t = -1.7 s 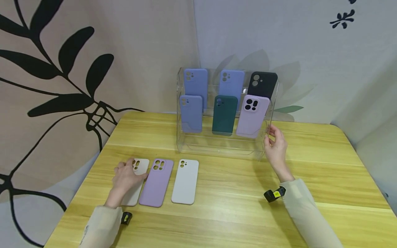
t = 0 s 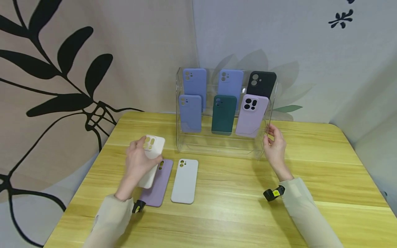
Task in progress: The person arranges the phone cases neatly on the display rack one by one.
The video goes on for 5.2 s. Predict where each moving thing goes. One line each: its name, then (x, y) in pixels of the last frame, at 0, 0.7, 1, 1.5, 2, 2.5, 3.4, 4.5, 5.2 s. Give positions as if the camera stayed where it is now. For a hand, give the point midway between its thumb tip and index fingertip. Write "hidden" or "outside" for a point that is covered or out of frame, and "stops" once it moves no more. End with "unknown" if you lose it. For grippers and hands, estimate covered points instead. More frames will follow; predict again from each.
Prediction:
cream phone case: (150, 161) (168, 146) (175, 137) (188, 124) (191, 125) (194, 129) (193, 133) stops
left hand: (149, 147) (168, 132) (174, 125) (185, 114) (188, 116) (191, 120) (190, 123) (186, 125) (164, 137)

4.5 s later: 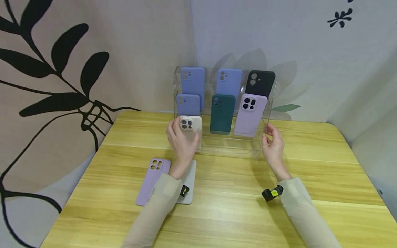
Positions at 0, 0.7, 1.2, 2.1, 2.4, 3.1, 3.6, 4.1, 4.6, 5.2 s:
lilac phone case: (153, 182) (153, 182) (153, 182) (153, 182) (154, 183) (156, 183) (160, 175) (172, 168) (189, 157) (212, 142)
left hand: (184, 124) (162, 136) (156, 148) (158, 162) (159, 164) (160, 165) (163, 157) (174, 149) (189, 139) (210, 125)

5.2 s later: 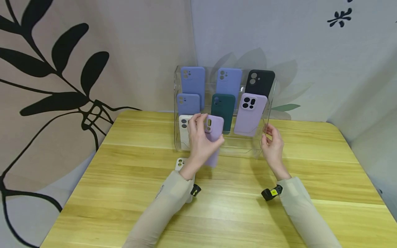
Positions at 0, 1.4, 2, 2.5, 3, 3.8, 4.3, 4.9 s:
lilac phone case: (212, 141) (218, 130) (219, 132) stops
left hand: (210, 124) (219, 118) (220, 120) (220, 123) (218, 125) (198, 141) (190, 151) (191, 159)

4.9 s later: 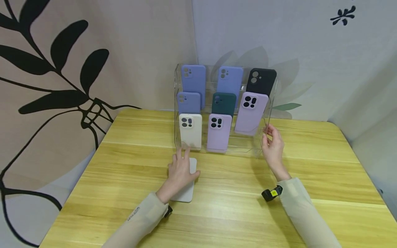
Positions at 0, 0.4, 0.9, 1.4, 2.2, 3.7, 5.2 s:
white phone case: (184, 180) (184, 180) (184, 180) (184, 181) (194, 176) (238, 144) (251, 128)
left hand: (191, 159) (189, 163) (192, 167) (192, 168) (202, 162) (242, 133) (254, 119)

